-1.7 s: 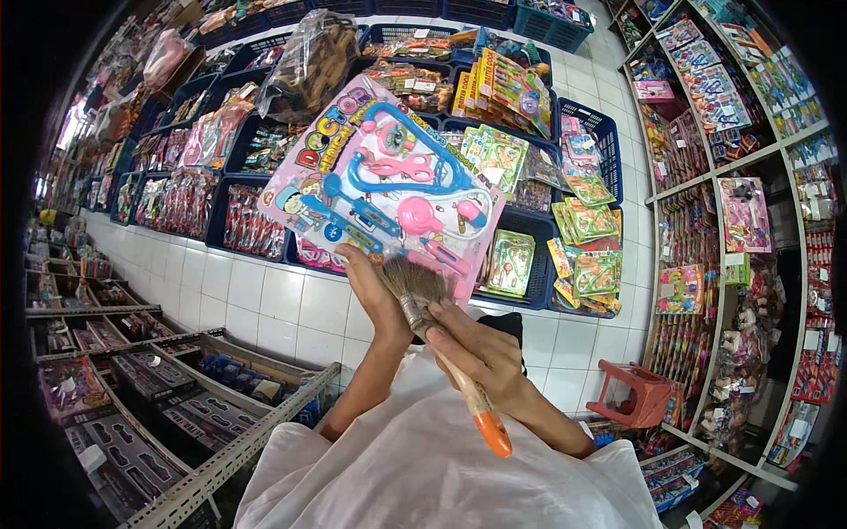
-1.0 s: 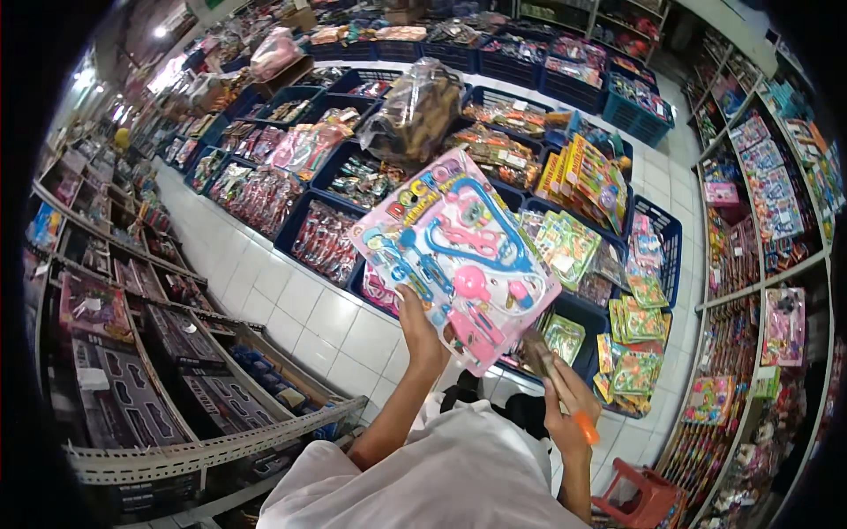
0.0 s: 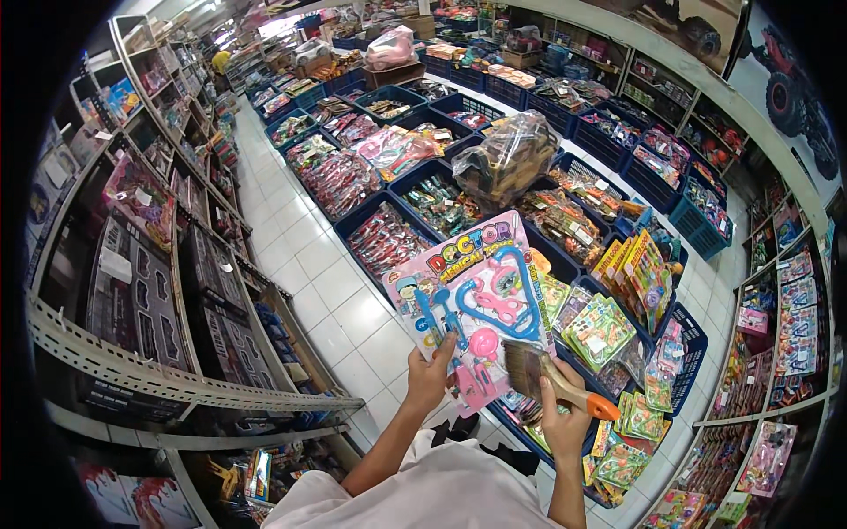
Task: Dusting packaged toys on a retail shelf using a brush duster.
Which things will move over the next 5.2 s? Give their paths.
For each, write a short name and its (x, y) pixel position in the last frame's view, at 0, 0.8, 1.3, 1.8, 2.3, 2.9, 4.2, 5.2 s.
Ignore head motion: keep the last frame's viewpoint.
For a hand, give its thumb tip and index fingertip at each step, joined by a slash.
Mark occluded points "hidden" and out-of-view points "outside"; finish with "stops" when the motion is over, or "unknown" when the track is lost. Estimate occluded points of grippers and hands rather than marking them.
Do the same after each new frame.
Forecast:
pink doctor toy blister pack: (474, 304) (481, 307) (483, 299) (493, 299) (526, 304) (528, 302) (540, 321) (536, 317)
paintbrush with orange-tipped wooden handle: (556, 382) (527, 414) (529, 426) (530, 443) (551, 451) (598, 421) (554, 423) (557, 430)
left hand: (449, 338)/(452, 332) (469, 346)/(465, 342) (465, 333)/(458, 327) (467, 325)/(460, 315) (498, 322)/(490, 312) (503, 318)/(496, 310) (521, 345)/(514, 339) (520, 345)/(509, 341)
right hand: (544, 384)/(555, 364) (507, 422)/(513, 402) (516, 433)/(519, 418) (521, 444)/(520, 430) (538, 447)/(540, 431) (582, 419)/(594, 403) (541, 423)/(557, 403) (547, 433)/(555, 417)

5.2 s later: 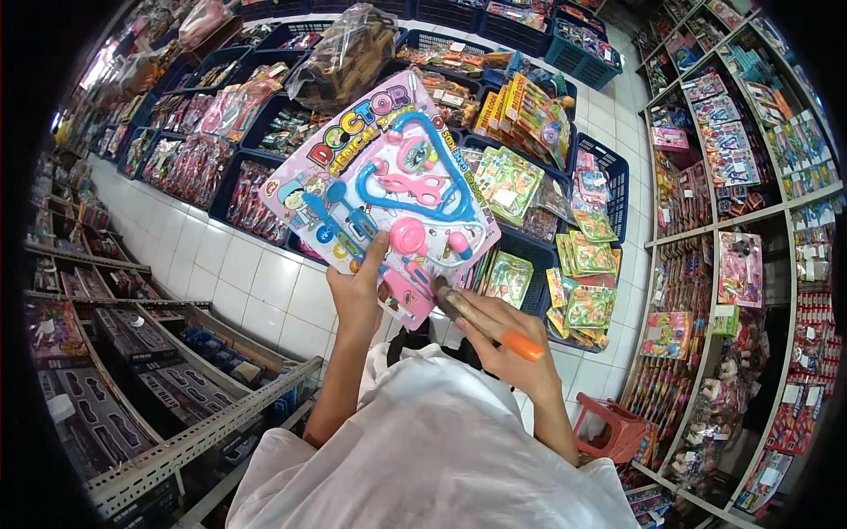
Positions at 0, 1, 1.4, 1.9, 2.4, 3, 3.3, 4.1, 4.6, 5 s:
pink doctor toy blister pack: (388, 197) (377, 194) (415, 196) (406, 200) (377, 186) (383, 189) (412, 219) (421, 254) (398, 222) (376, 215)
paintbrush with orange-tipped wooden handle: (476, 316) (481, 329) (446, 344) (460, 335) (518, 307) (561, 259) (606, 206) (576, 211) (552, 247) (535, 276)
left hand: (382, 237)/(371, 238) (363, 233)/(355, 227) (397, 242)/(389, 238) (376, 234)/(370, 220) (348, 216)/(344, 203) (366, 230)/(356, 218) (388, 254)/(383, 254) (403, 289)/(394, 283) (376, 265)/(361, 248) (363, 257)/(348, 245)
right hand: (467, 324)/(466, 302) (474, 325)/(472, 312) (442, 364)/(444, 335) (458, 340)/(453, 321) (513, 310)/(511, 295) (542, 267)/(568, 231) (587, 209)/(625, 185) (550, 221)/(573, 180) (532, 255)/(553, 226) (512, 282)/(524, 255)

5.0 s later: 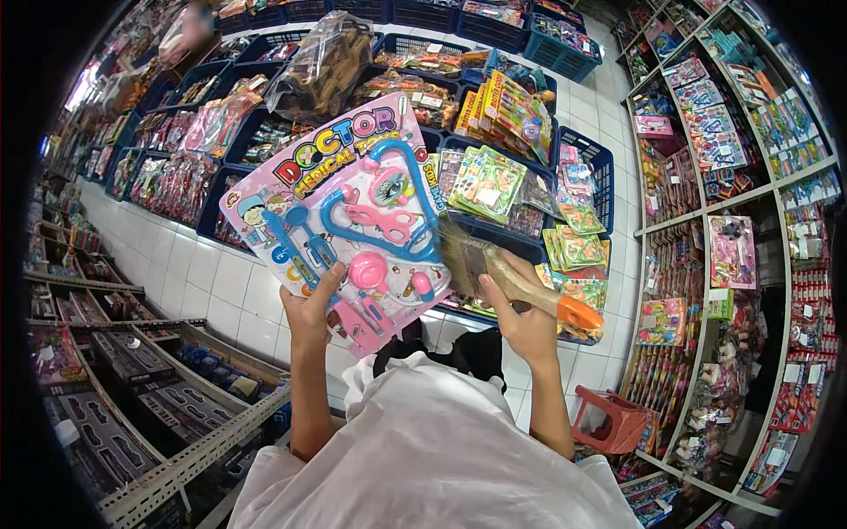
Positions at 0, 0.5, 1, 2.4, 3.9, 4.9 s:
pink doctor toy blister pack: (348, 226) (340, 223) (391, 223) (405, 218) (420, 249) (430, 244)
paintbrush with orange-tipped wooden handle: (510, 276) (489, 298) (528, 278) (524, 284) (528, 284) (553, 284)
left hand: (337, 268)/(323, 257) (327, 259)/(316, 254) (381, 276)/(373, 268) (395, 267)/(390, 262) (401, 293)/(399, 285) (415, 293)/(410, 283)
right hand: (486, 284)/(497, 255) (474, 307)/(475, 283) (506, 276)/(514, 247) (510, 279)/(521, 251) (505, 285)/(511, 260) (537, 276)/(558, 251)

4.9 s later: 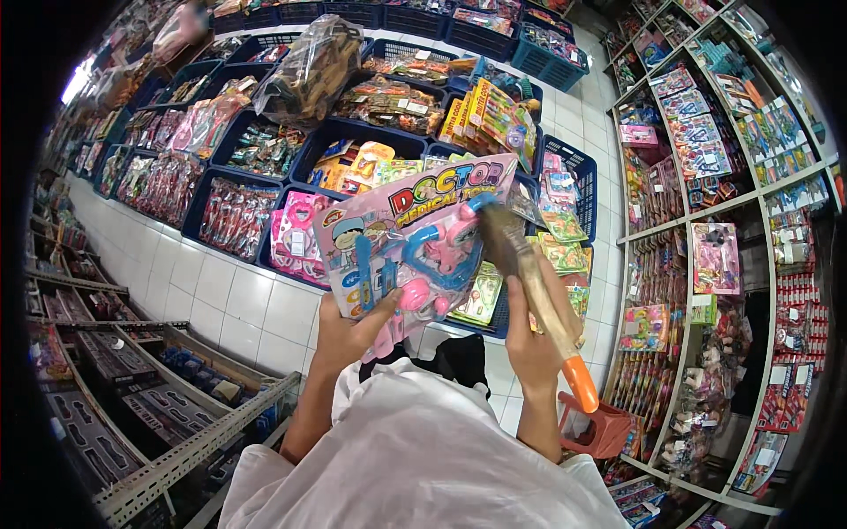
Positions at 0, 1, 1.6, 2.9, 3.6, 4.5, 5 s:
pink doctor toy blister pack: (410, 249) (412, 250) (403, 243) (376, 232) (419, 254) (416, 256) (484, 290)
paintbrush with orange-tipped wooden handle: (532, 288) (500, 324) (472, 320) (489, 302) (522, 304) (554, 304) (614, 305)
left hand: (395, 298)/(391, 288) (397, 297)/(391, 280) (396, 293)/(392, 281) (372, 282)/(368, 274) (404, 301)/(402, 292) (403, 306)/(399, 297) (475, 329)/(464, 321)
right hand: (516, 280)/(537, 256) (481, 323)/(494, 294) (457, 319)/(462, 292) (480, 299)/(487, 273) (499, 306)/(518, 277) (540, 302)/(546, 279) (607, 304)/(619, 280)

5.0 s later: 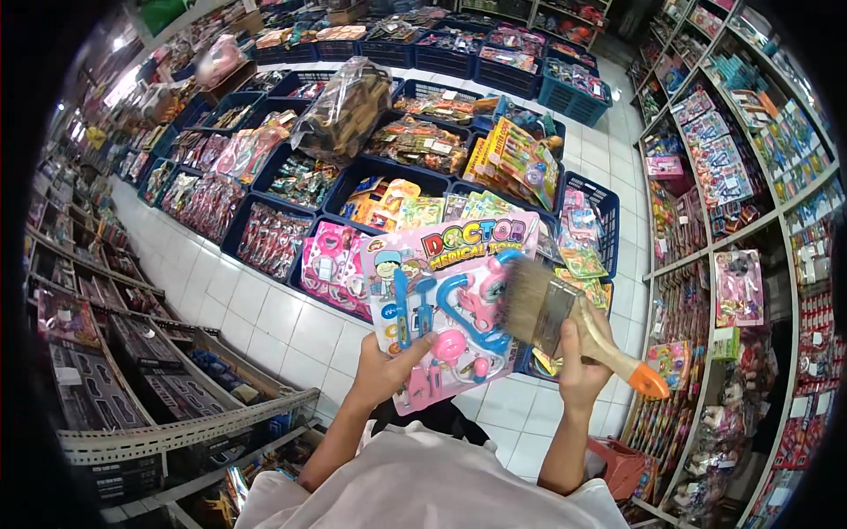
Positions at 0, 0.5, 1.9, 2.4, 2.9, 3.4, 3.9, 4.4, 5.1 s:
pink doctor toy blister pack: (446, 305) (478, 283) (371, 236) (362, 205) (343, 213) (325, 214) (360, 229) (332, 227) (361, 241)
paintbrush with orange-tipped wooden handle: (574, 327) (595, 359) (397, 261) (416, 271) (421, 241) (324, 257) (412, 276) (347, 268) (369, 292)
left hand: (433, 338)/(428, 332) (457, 309)/(449, 302) (337, 260)/(341, 252) (337, 228)/(337, 226) (319, 242)/(322, 238) (308, 245)/(310, 244) (339, 255)/(341, 253) (318, 255)/(318, 253) (340, 264)/(340, 264)
right hand: (565, 325)/(581, 302) (602, 360)/(608, 346) (385, 264)/(411, 243) (405, 272)/(418, 253) (414, 236)/(428, 218) (317, 262)/(321, 241) (405, 276)/(416, 262) (342, 274)/(343, 251) (365, 294)/(371, 275)

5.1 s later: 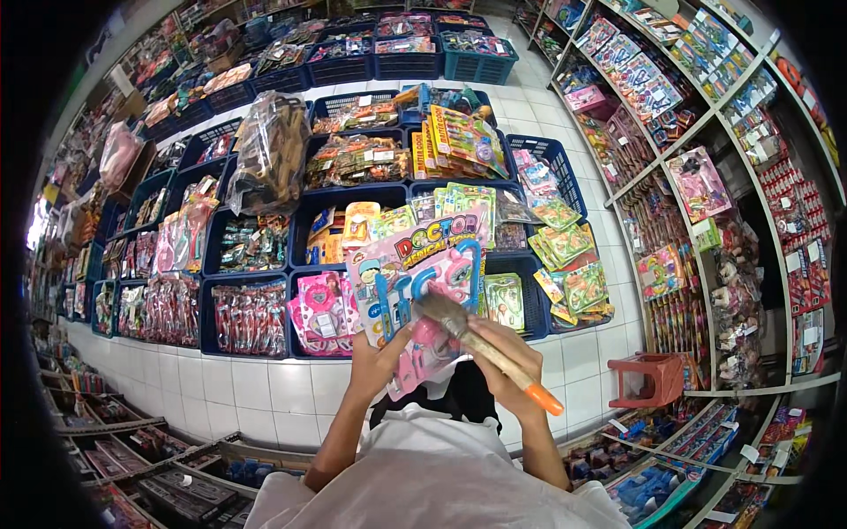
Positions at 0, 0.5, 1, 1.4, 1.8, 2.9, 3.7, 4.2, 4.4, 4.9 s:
pink doctor toy blister pack: (418, 295) (410, 293) (390, 303) (416, 305) (411, 303) (372, 274) (353, 285) (326, 287) (350, 276) (369, 261)
paintbrush with orange-tipped wooden handle: (480, 345) (475, 333) (486, 307) (478, 323) (467, 335) (453, 368) (436, 356) (456, 361) (442, 371) (435, 374)
left hand: (409, 329)/(406, 329) (401, 325)/(400, 325) (381, 330)/(379, 332) (398, 332)/(396, 331) (400, 329)/(398, 331) (372, 314)/(370, 311) (352, 326)/(347, 322) (315, 317)/(308, 311) (338, 314)/(332, 302) (349, 299)/(363, 302)
right hand: (473, 349)/(476, 329) (467, 341)/(471, 317) (473, 311)/(477, 284) (468, 334)/(483, 299) (461, 339)/(465, 315) (435, 369)/(428, 350) (432, 365)/(425, 343) (441, 367)/(439, 343) (428, 373)/(419, 352) (423, 370)/(409, 354)

